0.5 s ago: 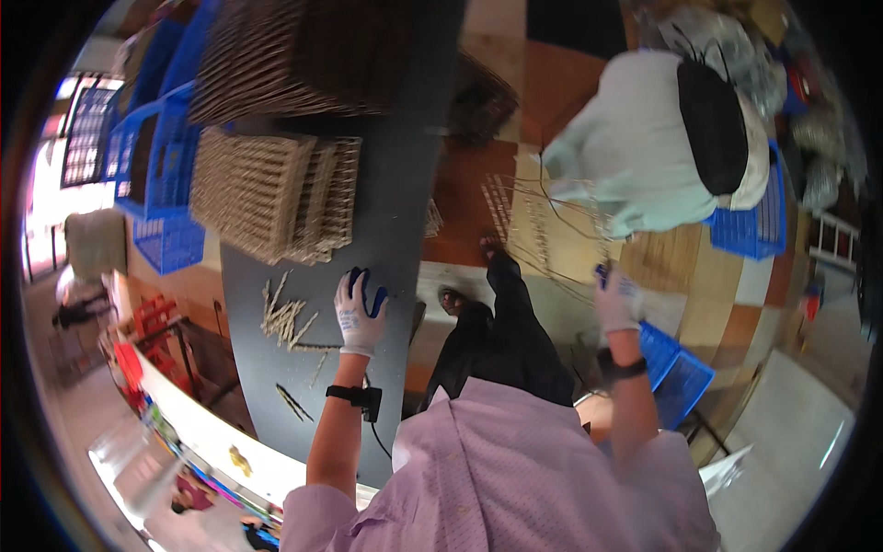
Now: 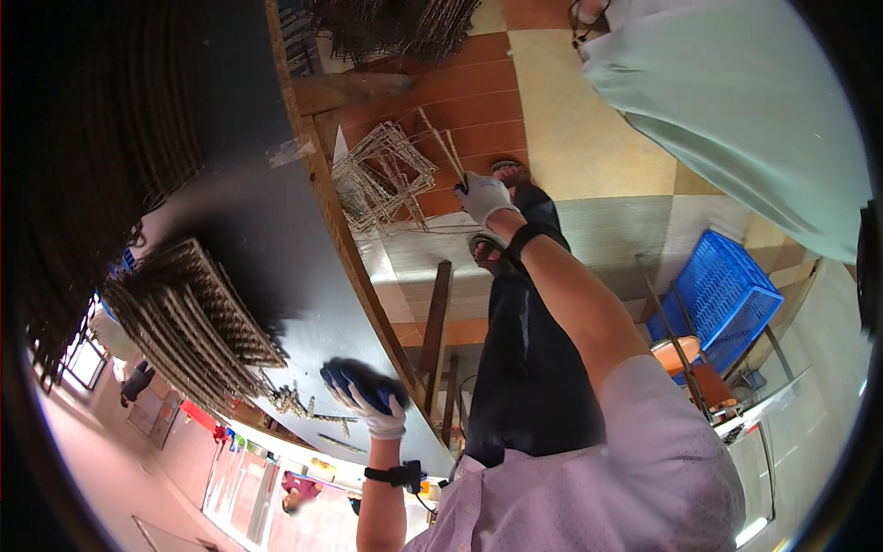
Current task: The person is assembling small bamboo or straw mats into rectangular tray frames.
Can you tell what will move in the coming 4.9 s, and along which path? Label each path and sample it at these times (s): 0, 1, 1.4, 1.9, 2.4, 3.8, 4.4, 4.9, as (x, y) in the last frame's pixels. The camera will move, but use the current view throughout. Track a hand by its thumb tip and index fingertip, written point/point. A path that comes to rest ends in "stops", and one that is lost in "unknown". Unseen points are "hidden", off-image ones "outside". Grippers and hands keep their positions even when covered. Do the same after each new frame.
bundle of twisted straw sticks: (290, 402) (290, 402) (290, 402) (290, 402) (299, 403) (315, 384) (321, 397) (338, 410)
left hand: (391, 395)/(345, 381) (415, 370)/(379, 350) (426, 426)/(413, 426) (413, 401)/(404, 395) (356, 413)/(337, 409) (342, 394)/(324, 394) (349, 396)/(321, 398) (364, 397)/(332, 399)
right hand: (455, 189)/(466, 184) (460, 171)/(456, 160) (387, 375)/(365, 365) (356, 400)/(345, 388) (292, 392)/(272, 381) (323, 369)/(311, 353) (333, 388)/(334, 374) (308, 394)/(301, 386)

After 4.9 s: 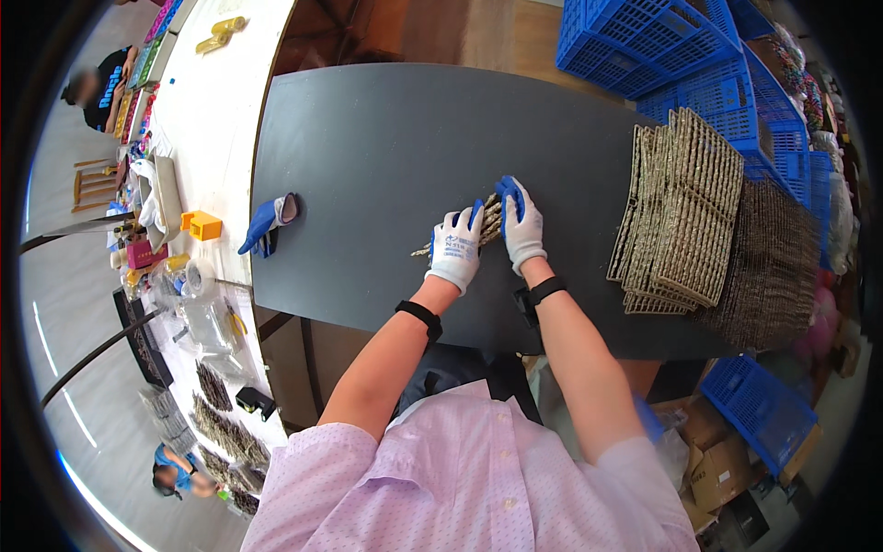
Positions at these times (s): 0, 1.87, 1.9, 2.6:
bundle of twisted straw sticks: (483, 225) (426, 183) (410, 172) (318, 116)
left hand: (474, 247)/(479, 205) (430, 210)/(403, 179) (418, 199)/(389, 171) (333, 147)/(295, 117)
right hand: (510, 194)/(511, 178) (560, 257)/(567, 230) (562, 266)/(568, 238) (558, 280)/(567, 255)

